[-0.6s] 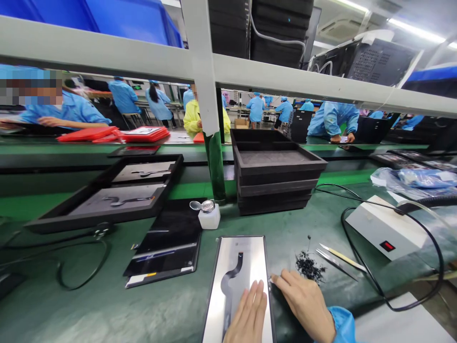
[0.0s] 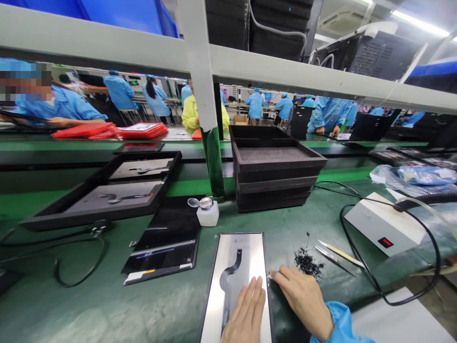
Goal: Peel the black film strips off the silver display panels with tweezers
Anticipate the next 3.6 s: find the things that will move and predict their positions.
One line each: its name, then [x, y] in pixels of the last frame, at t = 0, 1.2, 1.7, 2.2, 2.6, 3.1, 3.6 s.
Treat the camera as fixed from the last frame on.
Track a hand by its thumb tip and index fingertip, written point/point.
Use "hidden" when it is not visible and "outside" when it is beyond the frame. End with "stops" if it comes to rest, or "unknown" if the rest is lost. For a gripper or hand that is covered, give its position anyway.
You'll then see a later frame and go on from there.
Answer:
left hand: [253, 311]/[266, 288] [254, 309]/[265, 287] [278, 341]/[262, 284] outside/[258, 282] outside/[263, 284] [269, 341]/[263, 283] outside/[264, 282]

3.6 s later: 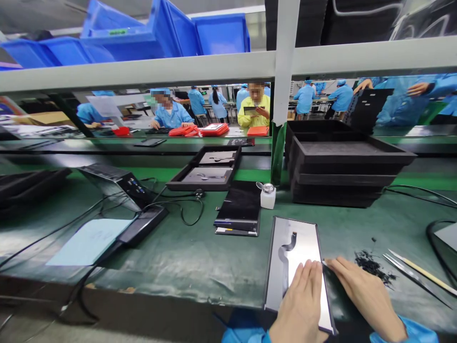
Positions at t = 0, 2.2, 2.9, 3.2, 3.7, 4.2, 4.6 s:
silver display panel with flex cable: [297, 269] hidden [274, 265] [280, 267] [286, 270] stops
metal tweezers: [414, 279] [414, 279] [414, 279] [405, 273] [340, 335] [319, 332] [323, 329]
small black scraper with white wipe: [325, 264] [391, 253] [399, 242] [404, 244] stops
right hand: [340, 270]/[328, 266] [393, 254]/[383, 254] [404, 238]/[394, 237] [408, 272]/[402, 274] [339, 335]/[331, 332] [318, 334]/[312, 332] [324, 331]/[318, 331]

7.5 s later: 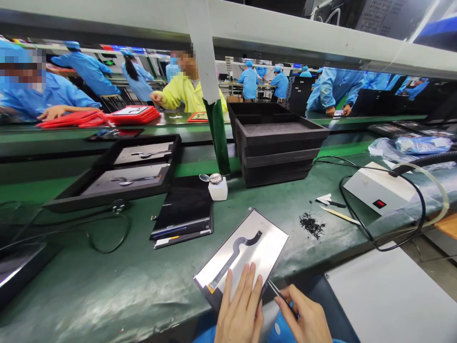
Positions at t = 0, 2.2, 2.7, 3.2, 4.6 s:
left hand: [248, 299]/[262, 276] [263, 284]/[268, 277] [248, 298]/[261, 276] stops

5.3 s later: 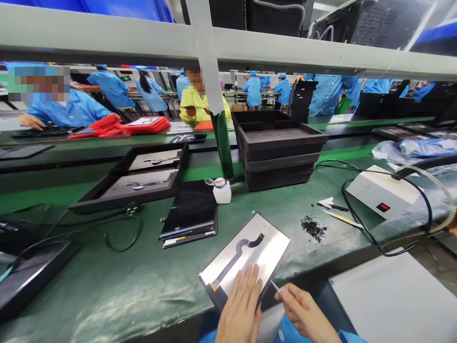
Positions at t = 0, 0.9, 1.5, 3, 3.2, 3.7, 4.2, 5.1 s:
metal tweezers: [281, 293] [282, 293] [282, 293] [281, 293] [278, 298] [277, 302] stops
left hand: [247, 300]/[263, 281] [247, 301]/[264, 280] [246, 300]/[263, 280] [244, 297]/[261, 278] [240, 296]/[251, 275] stops
right hand: [281, 288]/[281, 303] [281, 287]/[282, 302] [279, 287]/[280, 303] [280, 292]/[279, 304] [276, 294]/[278, 310] [278, 293]/[274, 313] stops

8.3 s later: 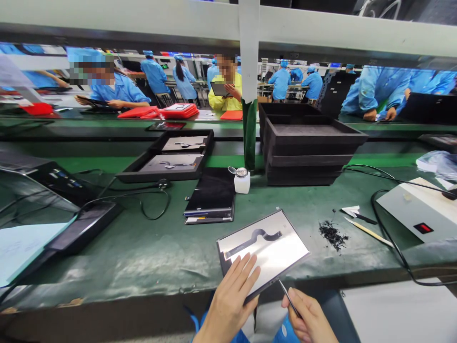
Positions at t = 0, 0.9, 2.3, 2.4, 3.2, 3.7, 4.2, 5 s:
metal tweezers: [289, 298] [294, 297] [304, 294] [304, 295] [309, 290] [312, 289] [314, 288] [319, 286]
right hand: [291, 287]/[283, 308] [296, 285]/[287, 307] [303, 281]/[293, 300] [303, 280]/[293, 299] [309, 278]/[298, 297] [312, 277]/[300, 295] [313, 277]/[303, 294] [319, 275]/[307, 290]

